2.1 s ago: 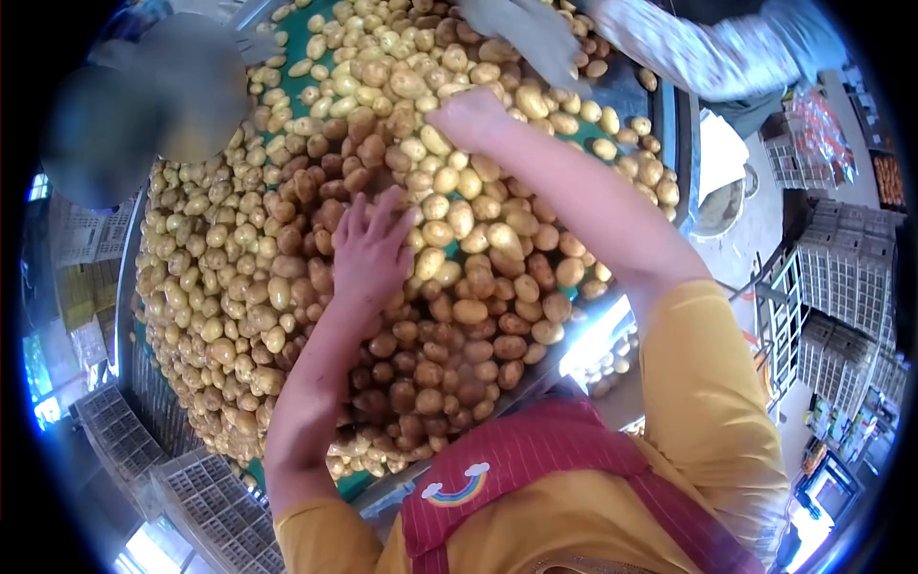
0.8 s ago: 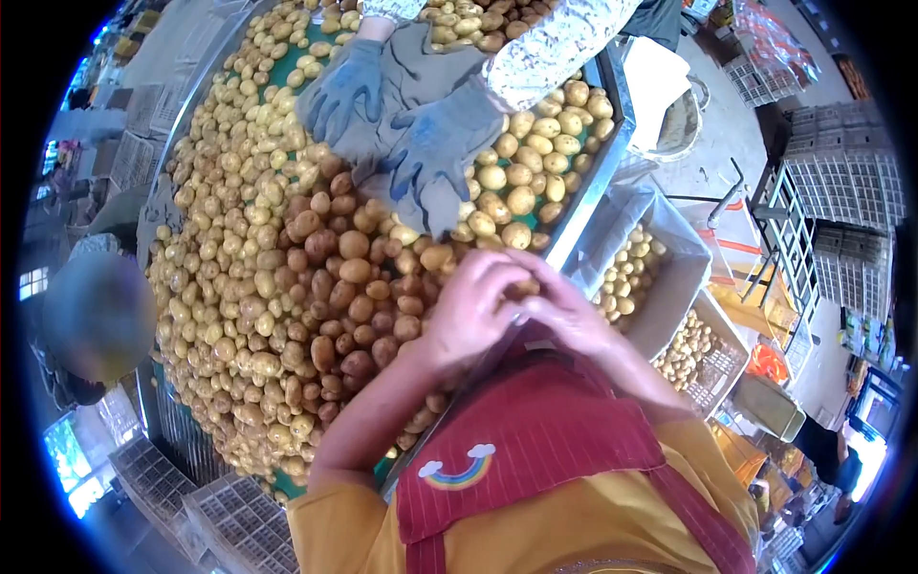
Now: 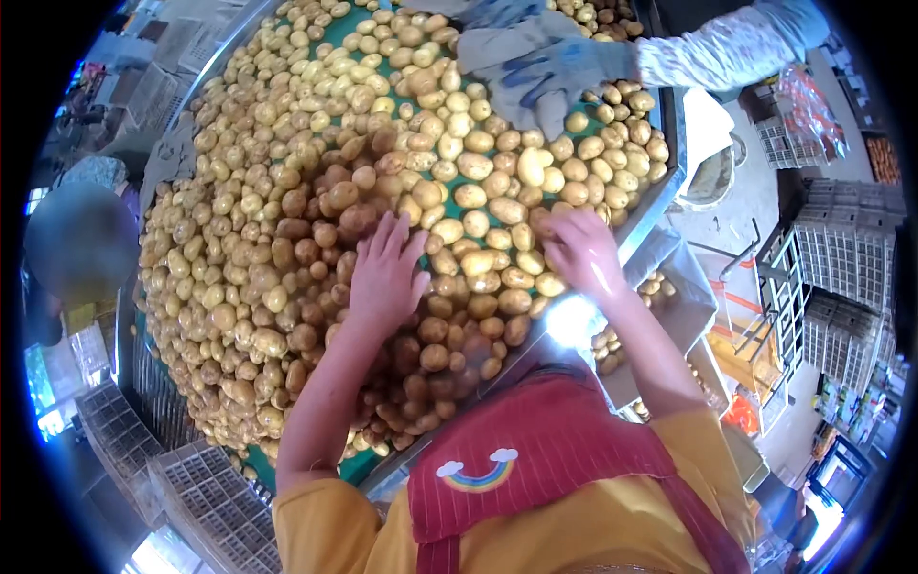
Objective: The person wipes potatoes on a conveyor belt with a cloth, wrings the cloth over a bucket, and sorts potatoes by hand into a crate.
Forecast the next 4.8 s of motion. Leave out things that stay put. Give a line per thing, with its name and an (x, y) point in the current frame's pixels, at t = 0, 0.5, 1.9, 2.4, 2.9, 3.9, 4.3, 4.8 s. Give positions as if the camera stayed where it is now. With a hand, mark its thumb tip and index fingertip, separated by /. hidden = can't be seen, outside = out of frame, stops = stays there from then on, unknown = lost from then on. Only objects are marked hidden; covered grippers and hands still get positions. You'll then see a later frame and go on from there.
gray wiping cloth: (514, 60) (514, 60) (516, 174) (497, 151) (521, 119) (507, 130) (528, 156) (412, 41)
left hand: (422, 273)/(423, 232) (414, 245)/(419, 213) (476, 205)/(471, 154) (415, 254)/(465, 209) (451, 174)/(479, 136) (485, 182)/(499, 141) (447, 173)/(476, 146) (346, 85)/(357, 43)
right hand: (556, 243)/(552, 223) (599, 237)/(597, 227) (585, 162)/(553, 147) (590, 275)/(533, 214) (512, 181)/(508, 139) (527, 191)/(523, 163) (584, 206)/(562, 172) (497, 67)/(441, 26)

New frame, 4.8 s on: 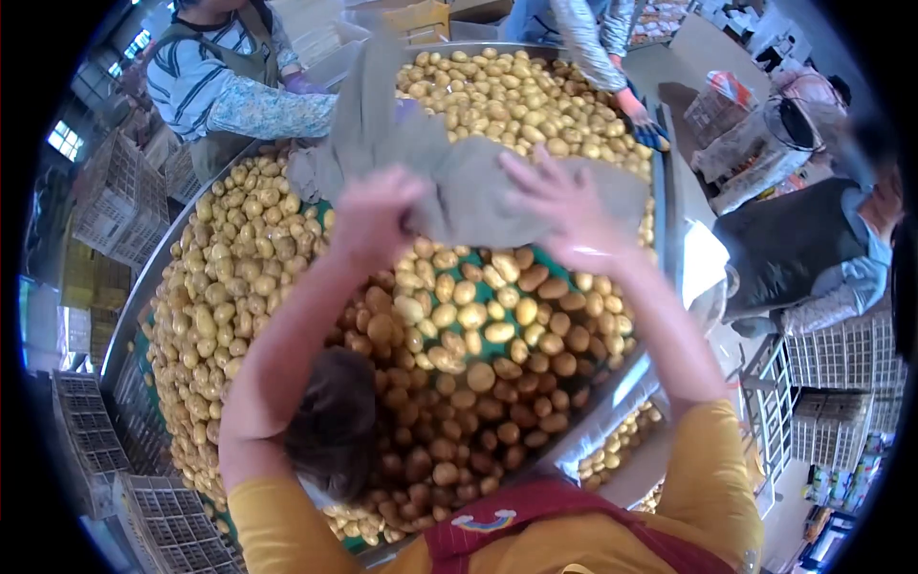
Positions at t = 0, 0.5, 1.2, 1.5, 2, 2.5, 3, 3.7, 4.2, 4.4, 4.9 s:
gray wiping cloth: (466, 187) (430, 175) (433, 226) (441, 226) (469, 282) (479, 312) (495, 372) (589, 314) (564, 258) (539, 317) (527, 323)
left hand: (409, 224)/(426, 188) (391, 232)/(414, 201) (392, 302)/(416, 272) (409, 275)/(424, 249) (426, 329)/(461, 305) (426, 341)/(460, 326) (456, 418)/(489, 408) (525, 255)/(529, 202) (564, 225)/(578, 196) (530, 314)/(540, 273) (527, 339)/(532, 299)
right hand: (539, 239)/(501, 194) (463, 219)/(444, 186) (472, 291)/(460, 275) (474, 258)/(455, 236) (506, 341)/(483, 312) (508, 376)/(487, 354) (538, 435)/(511, 411) (660, 268)/(666, 245) (577, 253)/(589, 218) (552, 345)/(556, 298) (558, 304)/(555, 280)

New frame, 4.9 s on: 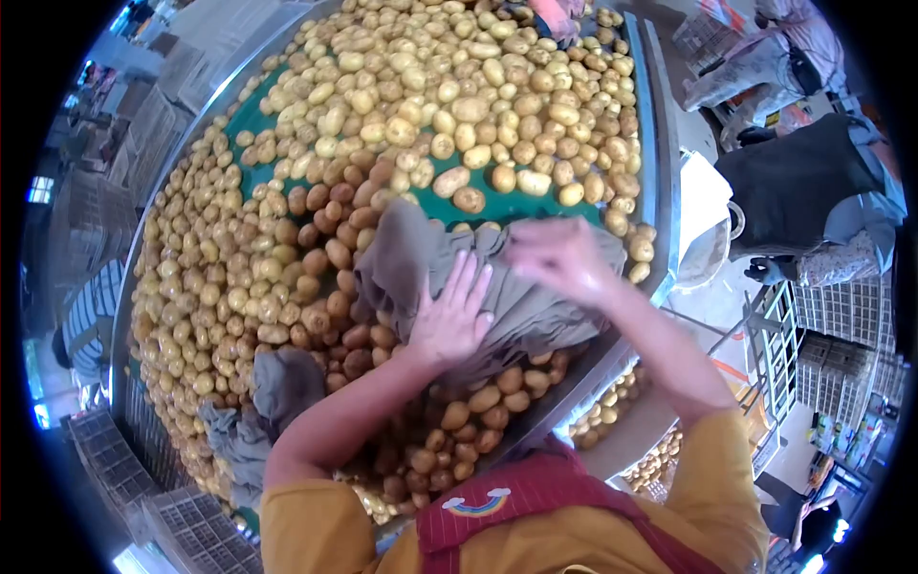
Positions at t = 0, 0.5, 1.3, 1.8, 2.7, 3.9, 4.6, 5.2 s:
gray wiping cloth: (485, 294) (486, 306) (507, 288) (502, 272) (527, 384) (507, 211) (504, 291) (482, 367)
crumpled gray cloth: (261, 413) (261, 413) (261, 413) (261, 413) (261, 413) hidden (274, 453) (227, 449)
round brownish potato: (469, 199) (486, 212) (712, 437) (707, 420) hidden hidden hidden hidden
left hand: (488, 313)/(488, 265) (486, 336)/(482, 289) (476, 314)/(484, 273) (442, 262)/(434, 218) (486, 466)/(502, 429) (457, 236)/(483, 196) (330, 471)/(305, 457) (188, 443)/(172, 437)
right hand: (517, 273)/(513, 243) (495, 228)/(480, 197) (697, 449)/(727, 433) (695, 431)/(727, 420) (622, 410)/(636, 370) (509, 250)/(517, 215) (504, 341)/(504, 309) (561, 380)/(557, 327)

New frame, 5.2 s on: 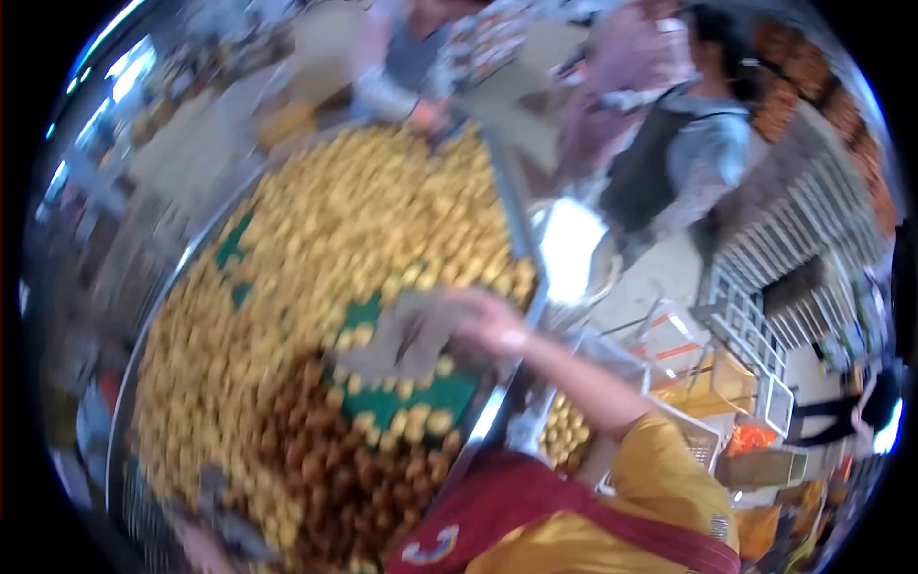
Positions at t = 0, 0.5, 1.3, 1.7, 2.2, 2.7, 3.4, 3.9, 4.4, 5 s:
gray wiping cloth: (406, 337) (415, 368) (329, 366) (323, 316) (367, 331) (418, 356) (414, 353) (404, 372) (412, 280) (411, 344)
crumpled gray cloth: (229, 519) (206, 502) stops
left hand: (191, 508)/(174, 503) (389, 352)/(390, 323) (303, 424)/(319, 387) (302, 358)/(311, 322) (339, 359)/(349, 345) (424, 414)/(430, 390) (401, 418)/(407, 404) (393, 427)/(403, 415) (368, 335)/(381, 300) (398, 396)/(408, 374)
right hand: (457, 332)/(444, 303) (445, 372)/(412, 331) (379, 406)/(345, 395) (347, 354)/(346, 339) (390, 377)/(378, 362) (467, 396)/(460, 391) (454, 409)/(430, 399) (453, 414)/(438, 410) (482, 308)/(460, 288) (455, 391)/(447, 377)

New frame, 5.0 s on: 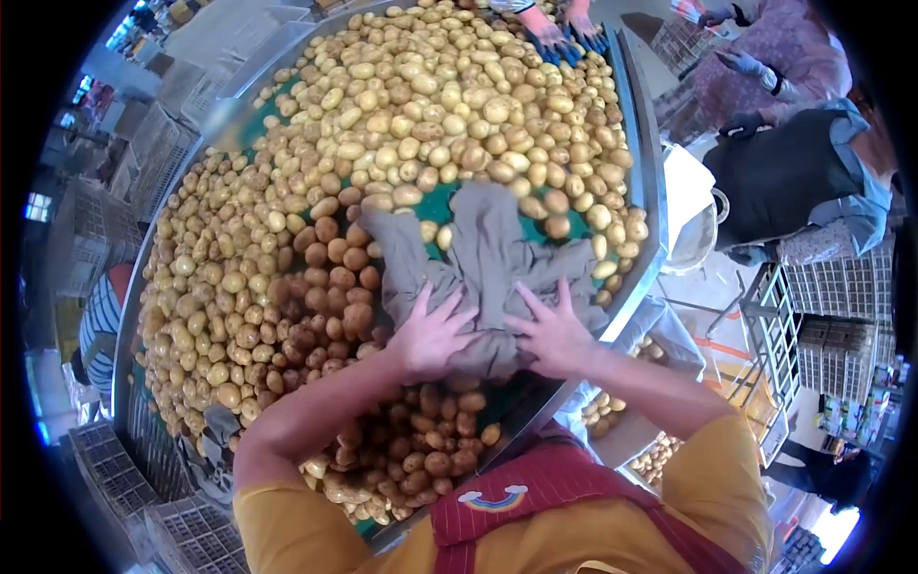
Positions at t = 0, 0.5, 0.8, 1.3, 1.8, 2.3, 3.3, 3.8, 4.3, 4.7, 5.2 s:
gray wiping cloth: (485, 284) (481, 235) (333, 128) (355, 150) (402, 241) (403, 224) (428, 309) (405, 253) (410, 264) (433, 342) (282, 182)
left hand: (456, 346)/(472, 319) (420, 227)/(434, 218) (233, 166)/(249, 128) (307, 205)/(308, 171) (357, 340)/(369, 310) (332, 274)/(343, 262) (365, 377)/(393, 361) (359, 308)/(378, 271) (386, 316)/(402, 296) (350, 346)/(362, 320) (260, 271)/(264, 238)
right hand: (527, 358)/(521, 335) (543, 253)/(536, 238) (458, 147)/(426, 93) (340, 205)/(340, 168) (438, 346)/(419, 320) (389, 330)/(384, 311) (465, 408)/(433, 380) (419, 359)/(406, 326) (446, 340)/(444, 312) (487, 329)/(480, 307) (330, 269)/(311, 234)

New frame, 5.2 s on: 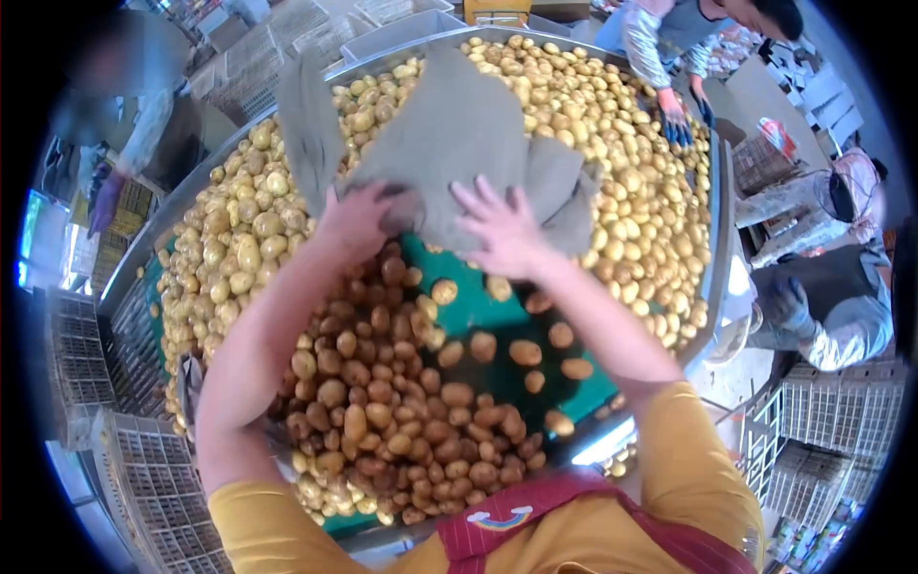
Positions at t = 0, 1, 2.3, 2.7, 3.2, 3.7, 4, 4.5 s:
gray wiping cloth: (452, 155) (543, 354) (473, 259) (483, 243) (513, 357) (518, 303) (525, 393) (547, 360)
left hand: (385, 227)/(402, 198) (507, 396)/(534, 384) (415, 321)/(454, 297) (434, 295)/(456, 276) (460, 394)/(488, 377) (467, 323)/(480, 301) (474, 463)/(501, 444) (462, 391)/(474, 379)
right hand: (467, 257)/(457, 217) (567, 441)/(557, 417) (496, 356)/(492, 331) (501, 340)/(496, 305) (530, 438)/(520, 420) (518, 379)/(527, 364) (558, 468)/(549, 439) (579, 356)/(576, 342)

